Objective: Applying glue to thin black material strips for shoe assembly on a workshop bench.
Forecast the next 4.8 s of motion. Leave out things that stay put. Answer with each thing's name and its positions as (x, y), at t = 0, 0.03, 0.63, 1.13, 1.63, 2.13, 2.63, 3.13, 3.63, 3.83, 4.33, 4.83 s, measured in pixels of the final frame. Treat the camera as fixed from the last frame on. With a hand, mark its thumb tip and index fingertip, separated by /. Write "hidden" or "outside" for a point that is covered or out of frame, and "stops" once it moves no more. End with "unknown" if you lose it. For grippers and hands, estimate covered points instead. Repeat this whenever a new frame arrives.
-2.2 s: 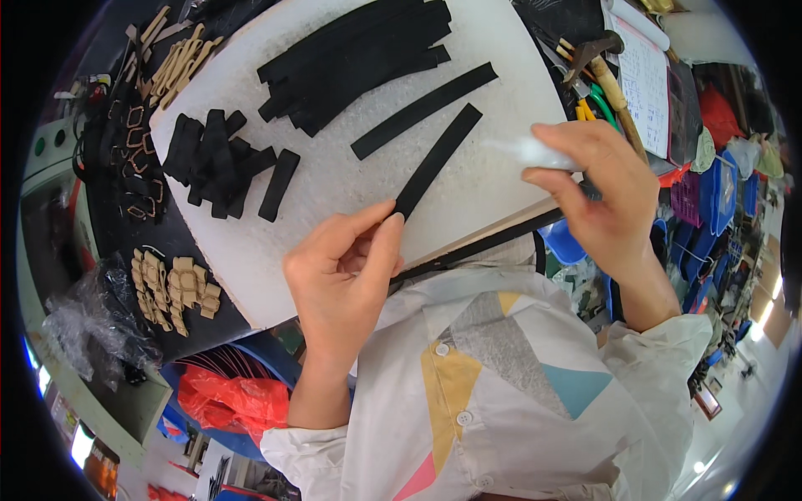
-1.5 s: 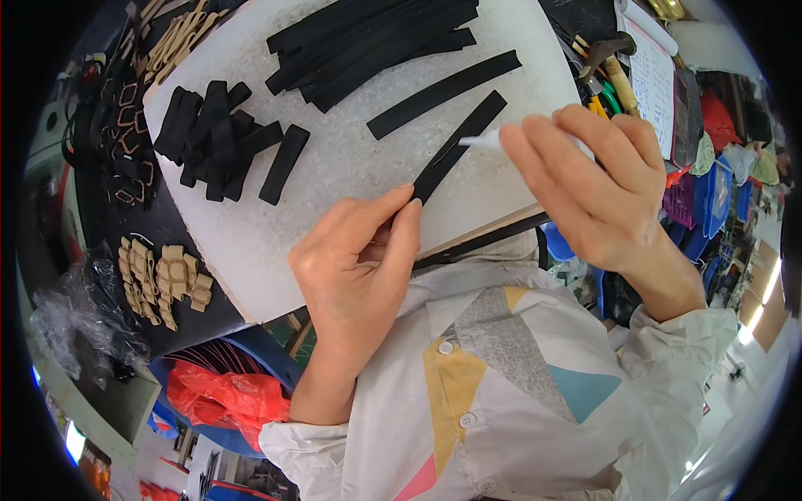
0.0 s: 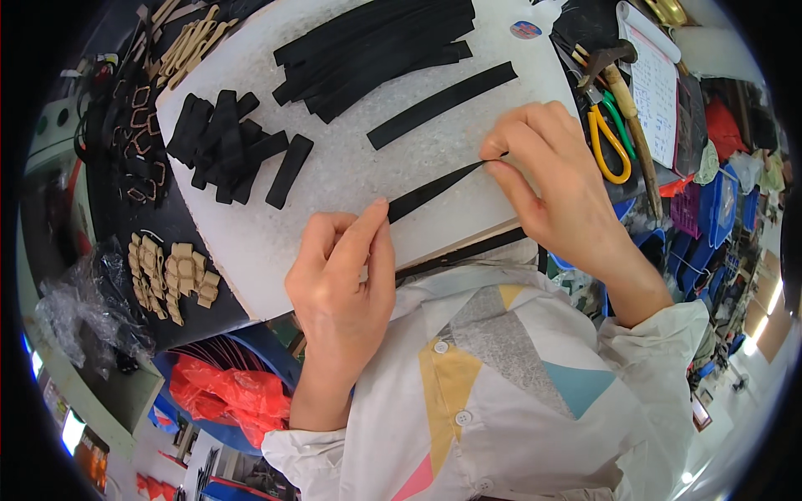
small white glue bottle: (535, 20) (535, 20) (535, 20) (535, 20) (535, 20) (535, 20) (535, 20) (535, 20) (543, 20) (561, 28) (595, 85) (519, 148)
thin black strip: (434, 188) (433, 188) (434, 189) (428, 192) (428, 192) (426, 193) (427, 192) (259, 174) stops
thin black strip: (440, 103) (440, 103) (440, 103) (440, 103) (440, 103) (440, 103) (440, 103) (440, 103) (440, 103) (440, 103) (451, 101) (451, 144)
short folded black strip: (289, 172) (289, 172) (289, 172) (289, 172) (289, 172) (289, 172) (289, 172) (289, 172) (305, 176) (309, 173) (292, 172) (292, 172)
left hand: (376, 230)/(379, 208) (375, 230)/(379, 209) (402, 224)/(413, 193) (393, 231)/(412, 198) (397, 228)/(413, 195) (397, 236)/(409, 198) (398, 229)/(413, 196) (273, 210)/(251, 193) (282, 209)/(270, 191) (289, 207)/(280, 190) (381, 157)/(381, 137) (399, 209)/(398, 190)
right hand: (502, 165)/(489, 146) (501, 167)/(489, 148) (483, 209)/(453, 182) (473, 217)/(437, 181) (467, 225)/(436, 182) (470, 219)/(438, 183) (495, 195)/(453, 172) (546, 67)/(593, 18) (519, 33)/(526, 6) (539, 38)/(543, 13) (570, 100)/(575, 65) (547, 159)/(527, 125)

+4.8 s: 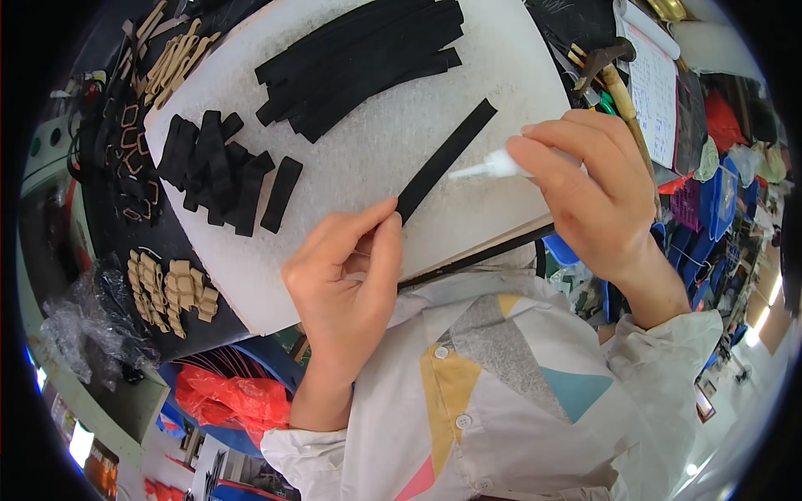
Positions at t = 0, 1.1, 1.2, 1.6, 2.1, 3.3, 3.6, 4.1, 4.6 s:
small white glue bottle: (511, 163) (472, 167) (488, 144) (524, 22) (522, 30) stops
thin black strip: (441, 159) (442, 160) (439, 161) (427, 177) (422, 209) (426, 208) (426, 206) (425, 214) (271, 192)
left hand: (390, 226)/(389, 206) (390, 220)/(393, 204) (389, 220)/(391, 204) (379, 239)/(373, 203) (362, 248)/(358, 225) (392, 255)/(409, 215) (402, 250)/(411, 216) (405, 264)/(413, 221) (261, 225)/(248, 197)
right hand: (541, 171)/(519, 140) (518, 205)/(483, 161) (532, 186)/(500, 134) (505, 53)/(512, 21) (482, 169)/(483, 152) (470, 237)/(441, 201) (469, 235)/(439, 198) (461, 230)/(435, 204) (543, 86)/(566, 45)

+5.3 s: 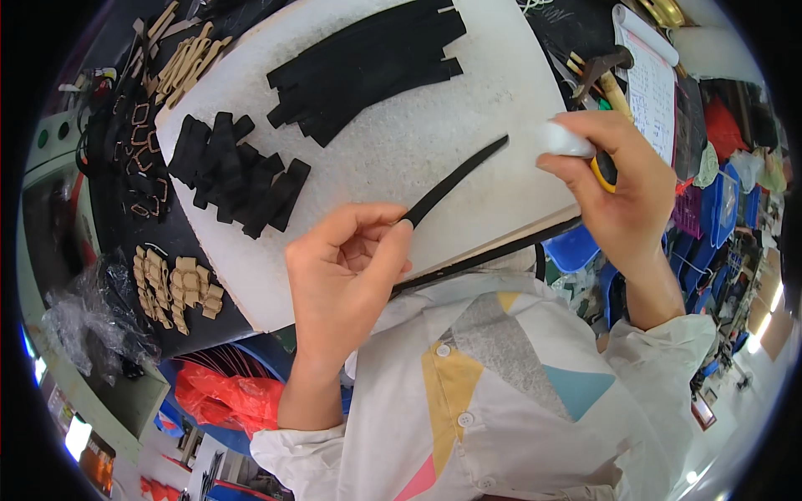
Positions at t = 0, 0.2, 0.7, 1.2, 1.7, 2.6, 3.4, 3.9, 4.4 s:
small white glue bottle: (564, 140) (501, 172) (477, 181) (527, 122) (531, 54) stops
thin black strip: (454, 178) (442, 172) (442, 171) (442, 173) (436, 191) (432, 214) (430, 215) (429, 219) (372, 186)
left hand: (400, 230)/(398, 214) (395, 228)/(394, 209) (396, 226)/(396, 211) (395, 227)/(395, 212) (377, 237)/(381, 216) (390, 254)/(409, 224) (394, 259)/(415, 222) (414, 254)/(418, 219) (353, 245)/(355, 210)
right hand: (546, 160)/(560, 122) (540, 197)/(511, 156) (510, 213)/(479, 180) (531, 137)/(530, 101) (523, 119)/(535, 96) (481, 232)/(448, 212) (479, 236)/(443, 208) (467, 240)/(452, 215) (512, 176)/(512, 143)

